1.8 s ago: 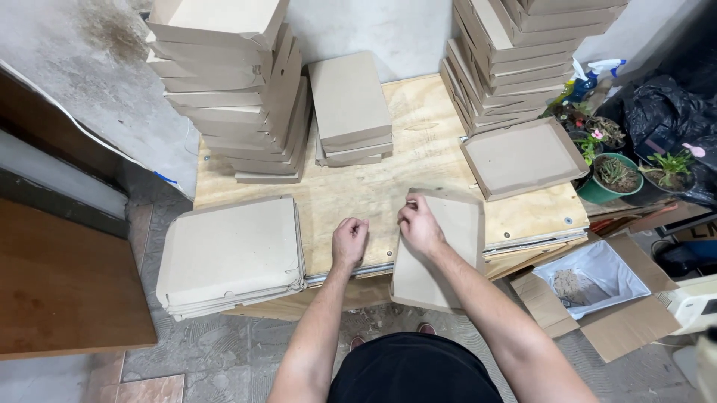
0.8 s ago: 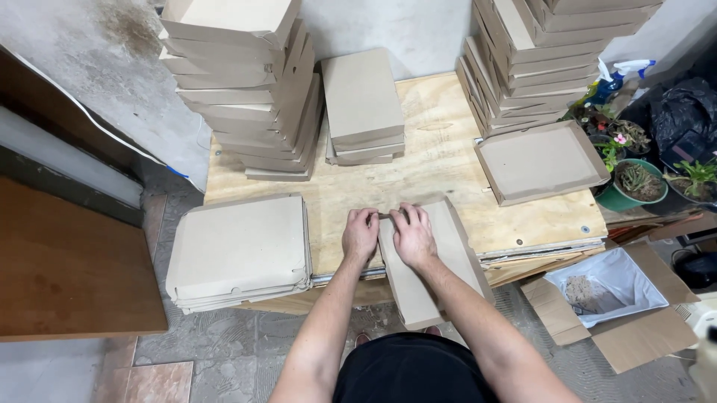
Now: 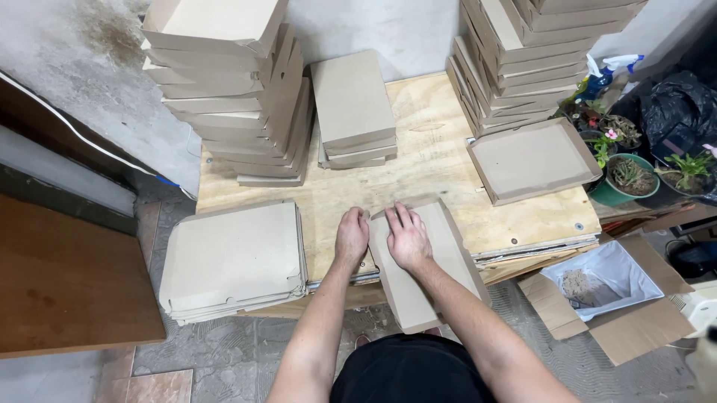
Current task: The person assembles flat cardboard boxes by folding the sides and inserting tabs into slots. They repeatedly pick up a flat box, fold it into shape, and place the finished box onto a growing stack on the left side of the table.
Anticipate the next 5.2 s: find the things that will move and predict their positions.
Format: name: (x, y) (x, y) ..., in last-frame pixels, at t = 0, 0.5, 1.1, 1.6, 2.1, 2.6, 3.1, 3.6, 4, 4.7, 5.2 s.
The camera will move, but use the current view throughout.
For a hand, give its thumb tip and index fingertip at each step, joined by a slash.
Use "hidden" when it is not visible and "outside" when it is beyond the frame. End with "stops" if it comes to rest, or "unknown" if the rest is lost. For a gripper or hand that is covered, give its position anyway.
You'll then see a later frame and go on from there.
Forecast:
brown cardboard box tray: (427, 264) (440, 233) (435, 255) (434, 256) (436, 255) (435, 256) (409, 254) (397, 201) (398, 187) (391, 228) (390, 225)
left hand: (362, 218)/(363, 214) (368, 231)/(367, 222) (369, 221)/(368, 221) (369, 222)/(370, 220) (372, 221)/(369, 222) (379, 227)/(369, 221) (356, 209)/(355, 211) (331, 164)/(330, 166) (336, 195)/(332, 194) (355, 254)/(340, 229) (354, 262)/(360, 207)
right hand: (392, 232)/(386, 209) (435, 209)/(434, 186) (401, 218)/(396, 216) (388, 228)/(385, 226) (389, 227)/(385, 224) (392, 224)/(389, 219) (437, 205)/(451, 182) (468, 169)/(463, 161) (472, 209)/(460, 182) (437, 243)/(438, 224) (415, 260)/(412, 206)

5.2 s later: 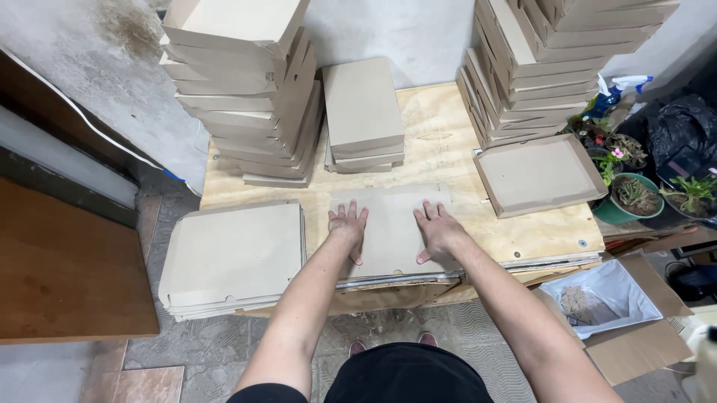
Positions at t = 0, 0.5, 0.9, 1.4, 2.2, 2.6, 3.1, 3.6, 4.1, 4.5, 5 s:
brown cardboard box tray: (394, 231) (394, 231) (393, 232) (394, 233) (395, 232) (396, 228) (374, 211) (255, 239) (245, 248) stops
left hand: (357, 265)/(365, 211) (381, 259)/(380, 202) (388, 257)/(376, 205) (394, 262)/(374, 211) (390, 255)/(379, 212) (390, 247)/(366, 215) (311, 215)/(293, 205) (185, 241)/(172, 233) (186, 243)/(174, 238) (202, 244)/(183, 241) (209, 244)/(184, 245)
right hand: (418, 266)/(417, 213) (404, 259)/(400, 202) (397, 256)/(398, 202) (397, 262)/(399, 208) (444, 216)/(460, 205) (444, 223)/(439, 211) (429, 201)/(427, 192) (317, 223)/(322, 224) (303, 233)/(313, 232) (300, 240)/(318, 234) (293, 247)/(307, 231)

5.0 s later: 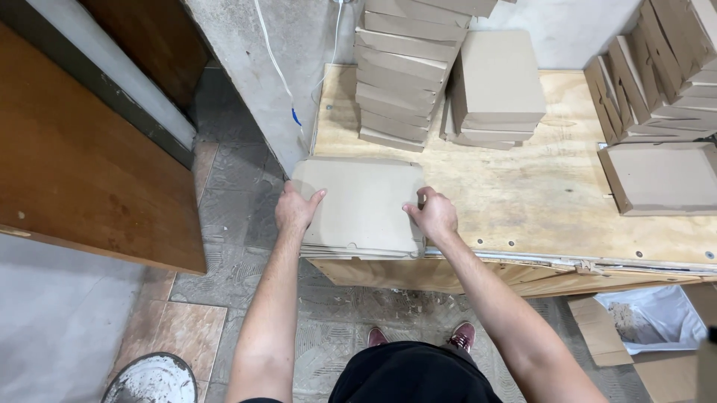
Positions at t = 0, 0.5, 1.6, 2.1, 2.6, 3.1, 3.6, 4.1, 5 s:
brown cardboard box tray: (667, 178) (667, 178) (667, 178) (667, 178) (662, 177) (601, 202) (556, 228) (550, 240) (546, 241)
left hand: (322, 190)/(292, 188) (322, 188)/(289, 183) (448, 207)/(448, 195) (497, 204)/(491, 191) (492, 208)/(488, 200) (497, 207)/(491, 201) (492, 205)/(489, 191) (492, 206)/(497, 194) (484, 208)/(483, 191)
right hand: (404, 208)/(418, 196) (398, 238)/(413, 203) (505, 190)/(512, 180) (587, 192)/(588, 189) (605, 196)/(614, 184) (552, 234)/(542, 226) (522, 210)/(519, 200) (509, 213)/(509, 193) (511, 213)/(510, 195)

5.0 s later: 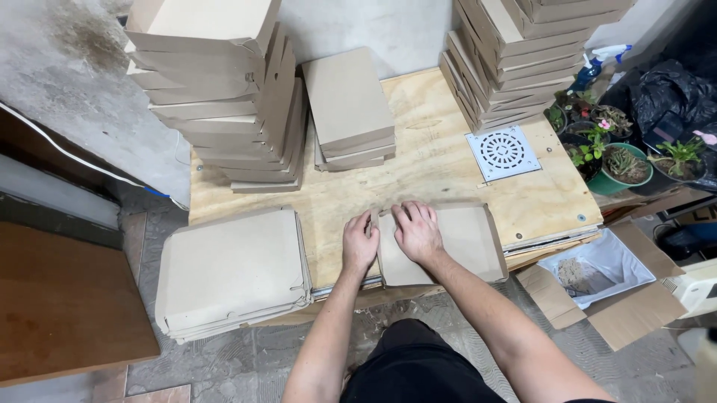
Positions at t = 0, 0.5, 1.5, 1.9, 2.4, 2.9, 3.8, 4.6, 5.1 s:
brown cardboard box tray: (439, 243) (435, 253) (422, 261) (423, 263) (422, 264) (421, 261) (439, 245) (438, 248) (441, 253)
left hand: (374, 226)/(370, 210) (371, 219)/(365, 210) (379, 227)/(378, 207) (388, 230)/(386, 210) (381, 228)/(377, 208) (381, 223)/(369, 204) (375, 229)/(376, 209) (369, 226)/(367, 225) (367, 220)/(362, 220)
right hand: (398, 225)/(393, 208) (437, 206)/(434, 197) (388, 229)/(390, 206) (389, 229)/(389, 210) (396, 227)/(394, 209) (407, 217)/(405, 206) (394, 234)/(392, 210) (384, 239)/(379, 223) (396, 220)/(393, 216)

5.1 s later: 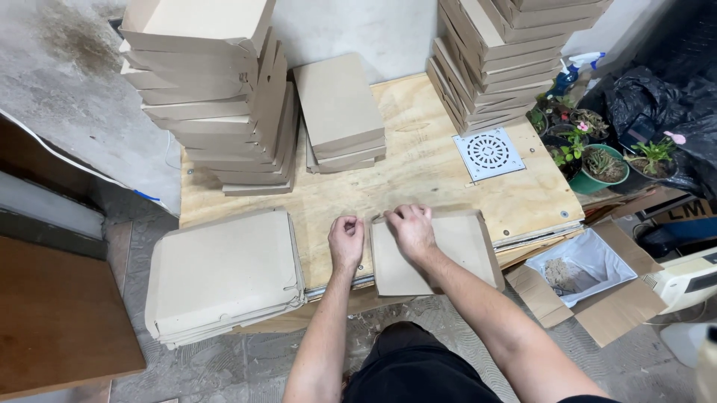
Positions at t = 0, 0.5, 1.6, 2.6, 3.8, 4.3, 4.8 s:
brown cardboard box tray: (434, 252) (420, 260) (419, 268) (417, 238) (392, 214) (388, 229) (386, 222)
left hand: (361, 221)/(356, 221) (370, 232)/(365, 220) (363, 229)/(367, 223) (362, 219)/(360, 216) (349, 237)/(337, 213) (348, 251)/(332, 224) (346, 238)/(336, 221)
right hand: (389, 221)/(386, 217) (438, 211)/(437, 203) (383, 236)/(377, 219) (451, 192)/(452, 187) (434, 215)/(432, 195) (429, 227)/(429, 210) (420, 230)/(428, 198)

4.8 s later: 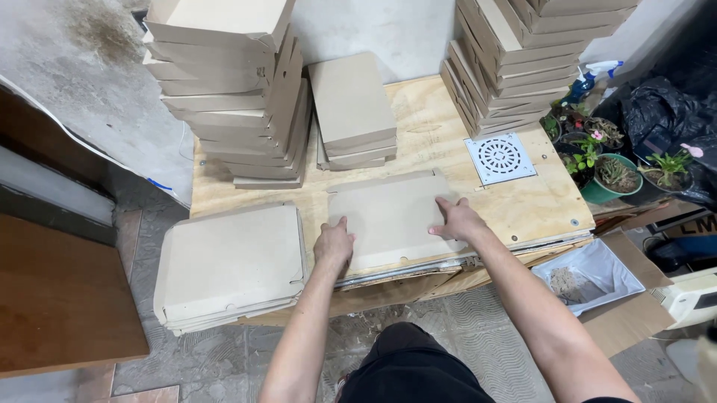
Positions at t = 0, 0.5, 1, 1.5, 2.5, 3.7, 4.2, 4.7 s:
brown cardboard box tray: (394, 222) (393, 223) (392, 224) (391, 222) (392, 224) (262, 231) (229, 259) (232, 262)
left hand: (354, 235)/(344, 219) (398, 239)/(373, 211) (387, 253)/(383, 202) (385, 251)/(379, 196) (389, 266)/(390, 217) (301, 238)/(272, 220) (271, 253)/(242, 240) (274, 254)/(249, 240)
right hand: (428, 231)/(437, 200) (405, 230)/(418, 203) (386, 240)/(387, 194) (398, 245)/(395, 191) (432, 218)/(450, 201) (324, 219)/(323, 201) (287, 244)/(296, 242) (290, 246)/(303, 250)

